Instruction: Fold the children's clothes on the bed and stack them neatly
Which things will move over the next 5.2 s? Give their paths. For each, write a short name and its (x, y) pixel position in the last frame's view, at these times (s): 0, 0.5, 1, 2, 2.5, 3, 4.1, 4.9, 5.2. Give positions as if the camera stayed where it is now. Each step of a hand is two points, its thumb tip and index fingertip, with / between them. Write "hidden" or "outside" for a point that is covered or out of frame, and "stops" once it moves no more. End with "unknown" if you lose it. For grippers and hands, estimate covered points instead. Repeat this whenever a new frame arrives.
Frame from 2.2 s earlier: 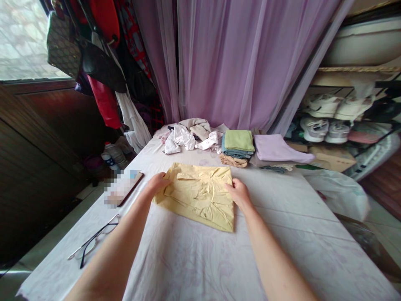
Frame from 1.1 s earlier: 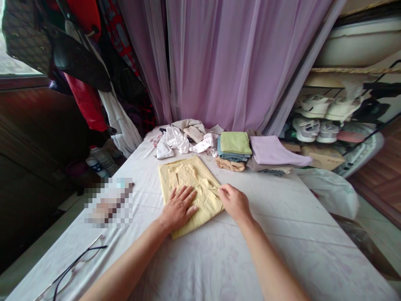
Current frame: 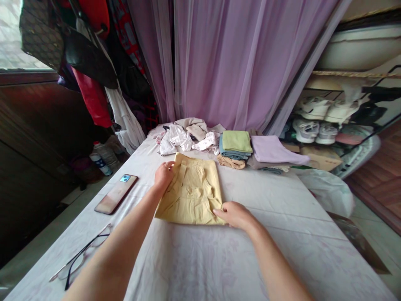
left hand: (170, 170)/(174, 164) (217, 213)/(215, 196) (217, 217)/(215, 195) stops
right hand: (215, 210)/(225, 221) (206, 170)/(204, 166) (199, 167)/(200, 169) (201, 184)/(203, 165) (201, 169)/(205, 158) (202, 165)/(204, 159) (206, 176)/(205, 169) (214, 171)/(211, 169) (213, 186)/(213, 187)

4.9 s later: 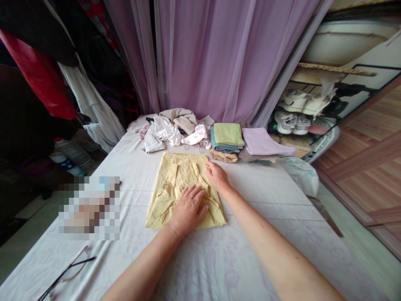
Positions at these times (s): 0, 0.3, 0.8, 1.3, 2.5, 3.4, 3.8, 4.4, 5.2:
yellow child's garment: (185, 186) (185, 186) (185, 188) (185, 188) (185, 190) (189, 190) (187, 191) (187, 188) (191, 180)
left hand: (206, 206)/(206, 193) (202, 202)/(207, 196) (212, 216)/(216, 207) (213, 216)/(218, 209) (191, 206)/(185, 188) (186, 203)/(185, 186) (167, 236)/(176, 207) (154, 219)/(168, 207) (169, 166)/(164, 163)
right hand: (207, 168)/(203, 165) (207, 183)/(206, 184) (204, 184)/(204, 186) (204, 184)/(205, 186) (172, 166)/(172, 169) (211, 176)/(205, 174) (215, 234)/(207, 211) (220, 214)/(210, 210) (215, 164)/(215, 168)

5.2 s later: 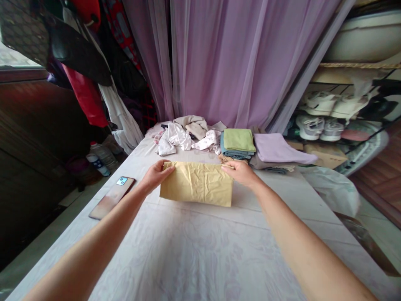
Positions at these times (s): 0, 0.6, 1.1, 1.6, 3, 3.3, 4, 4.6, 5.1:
yellow child's garment: (197, 182) (197, 185) (195, 185) (195, 185) (196, 185) (201, 184) (204, 197) stops
left hand: (176, 167)/(173, 165) (176, 181)/(170, 169) (186, 177)/(188, 169) (188, 176)/(184, 168) (172, 199)/(175, 200) (172, 179)/(173, 177) (194, 185)/(194, 176) (178, 184)/(178, 176) (210, 188)/(208, 178)
right hand: (221, 168)/(222, 172) (219, 173)/(219, 167) (203, 175)/(201, 166) (203, 179)/(207, 172) (221, 201)/(214, 199) (231, 185)/(226, 184) (199, 185)/(199, 176) (217, 191)/(218, 182) (219, 191)/(219, 182)

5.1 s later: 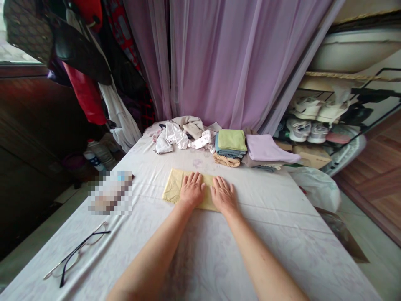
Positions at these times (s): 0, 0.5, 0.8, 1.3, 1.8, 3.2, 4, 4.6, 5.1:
yellow child's garment: (200, 191) (200, 191) (200, 191) (200, 191) (200, 191) (200, 191) (200, 191) (191, 189) (189, 189)
left hand: (204, 183)/(202, 175) (183, 178)/(180, 170) (182, 178)/(178, 170) (176, 177)/(176, 170) (203, 182)/(201, 174) (186, 181)/(183, 172) (164, 175)/(165, 170) (165, 176)/(167, 171) (166, 177)/(168, 172)
right hand: (212, 187)/(213, 178) (211, 186)/(212, 177) (184, 182)/(185, 173) (208, 186)/(210, 177) (210, 186)/(210, 177) (198, 186)/(199, 176) (211, 178)/(213, 171) (213, 179)/(217, 179) (212, 184)/(212, 182)

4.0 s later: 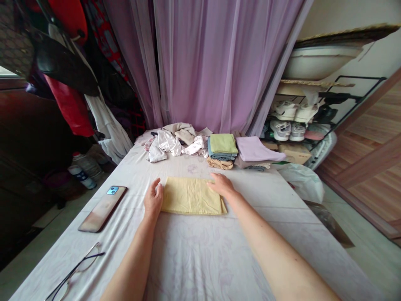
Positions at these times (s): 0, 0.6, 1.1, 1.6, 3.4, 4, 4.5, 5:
yellow child's garment: (193, 196) (190, 197) (188, 197) (191, 191) hidden (254, 146) stops
left hand: (160, 185)/(160, 180) (161, 186)/(162, 180) (162, 186)/(163, 181) (162, 186)/(163, 181) (164, 187)/(164, 183) (164, 187)/(164, 183) (165, 188)/(168, 185) (170, 190)/(170, 184)
right hand: (208, 183)/(208, 175) (210, 184)/(214, 183) (209, 189)/(208, 187) (210, 183)/(210, 179) unknown

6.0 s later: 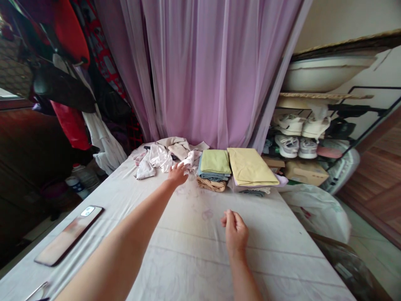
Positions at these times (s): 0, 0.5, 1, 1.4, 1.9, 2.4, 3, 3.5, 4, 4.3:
pale pink printed child's top: (190, 161) (159, 160) (171, 206) (171, 203) (175, 209) (175, 222) (169, 224) (193, 215) (194, 231) (196, 230)
left hand: (188, 173)/(189, 165) (151, 144)/(153, 140) (154, 182)/(152, 179) (158, 173)/(156, 178) (170, 177)/(165, 181) (166, 177)/(162, 182) (173, 172)/(170, 177) (123, 165)/(127, 170) (167, 198)/(168, 194) (190, 199)/(185, 198)
right hand: (228, 209)/(223, 215) (225, 209)/(220, 216) (225, 209)/(220, 215) (225, 209)/(220, 215) (225, 210)/(220, 212) (214, 214)/(213, 205) (185, 205)/(179, 201) unknown

